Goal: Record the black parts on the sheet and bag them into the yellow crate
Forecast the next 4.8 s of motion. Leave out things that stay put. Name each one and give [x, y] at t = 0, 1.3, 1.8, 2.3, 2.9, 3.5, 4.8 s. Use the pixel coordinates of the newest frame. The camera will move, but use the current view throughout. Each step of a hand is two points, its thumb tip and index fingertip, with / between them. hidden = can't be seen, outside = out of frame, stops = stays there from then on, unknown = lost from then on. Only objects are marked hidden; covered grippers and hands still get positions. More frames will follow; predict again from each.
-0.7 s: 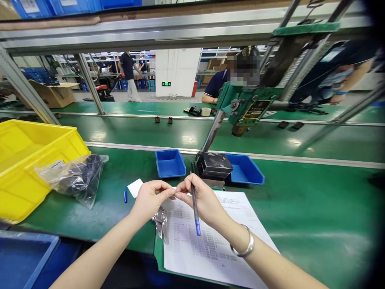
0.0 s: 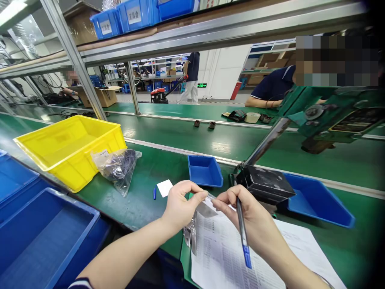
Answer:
black and blue pen: [242, 231] hidden hidden [240, 219] [292, 256] [296, 276] outside
small white label: [206, 207] [45, 159] hidden hidden hidden hidden hidden
small white label: [165, 188] [165, 188] [165, 188] [165, 188] [169, 184] [240, 242] [372, 263]
printed top paper sheet: [253, 257] [253, 257] [253, 257] [253, 257] [253, 257] [253, 257] [269, 226]
left hand: [207, 192]/[204, 199] [36, 152]/[26, 154] unknown

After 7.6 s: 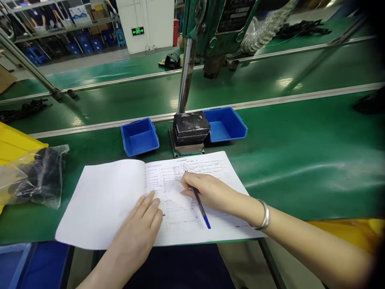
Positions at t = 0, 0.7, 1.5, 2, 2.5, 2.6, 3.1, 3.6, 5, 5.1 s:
black and blue pen: [200, 203] [199, 198] [191, 233] [194, 235] [177, 221] [176, 225] [191, 199] [187, 198] [186, 202] [186, 203]
small white label: [180, 193] [174, 195] [163, 204] [166, 203] [163, 200] stops
left hand: [147, 220]/[160, 213] [161, 232]/[166, 222] [166, 242]/[169, 231] [162, 237]/[167, 222] [163, 240]/[168, 218] [163, 238]/[169, 218] [162, 233]/[166, 224] [163, 237]/[165, 223] stops
right hand: [187, 190]/[191, 193] [181, 187]/[188, 186] [181, 223]/[166, 206] [180, 226]/[167, 208] [161, 208]/[154, 205] [162, 211]/[154, 208] [168, 193]/[171, 194] [164, 192]/[170, 199] [163, 194]/[169, 200] [163, 195]/[169, 200]

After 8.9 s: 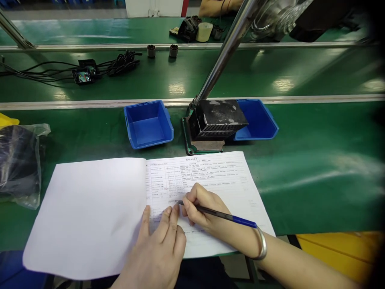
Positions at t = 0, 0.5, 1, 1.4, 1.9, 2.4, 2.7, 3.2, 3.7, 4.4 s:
black and blue pen: [217, 214] [216, 210] [216, 207] [222, 212] [219, 211] [223, 211] [220, 209] [220, 208] [225, 206] [223, 210]

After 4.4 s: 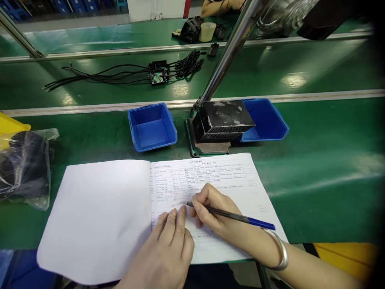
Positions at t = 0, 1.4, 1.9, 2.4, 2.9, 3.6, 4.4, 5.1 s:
right hand: [194, 201]/[200, 207] [195, 201]/[201, 208] [196, 200]/[203, 206] [197, 198]/[203, 205] [197, 199]/[203, 205] [199, 200]/[206, 206] stops

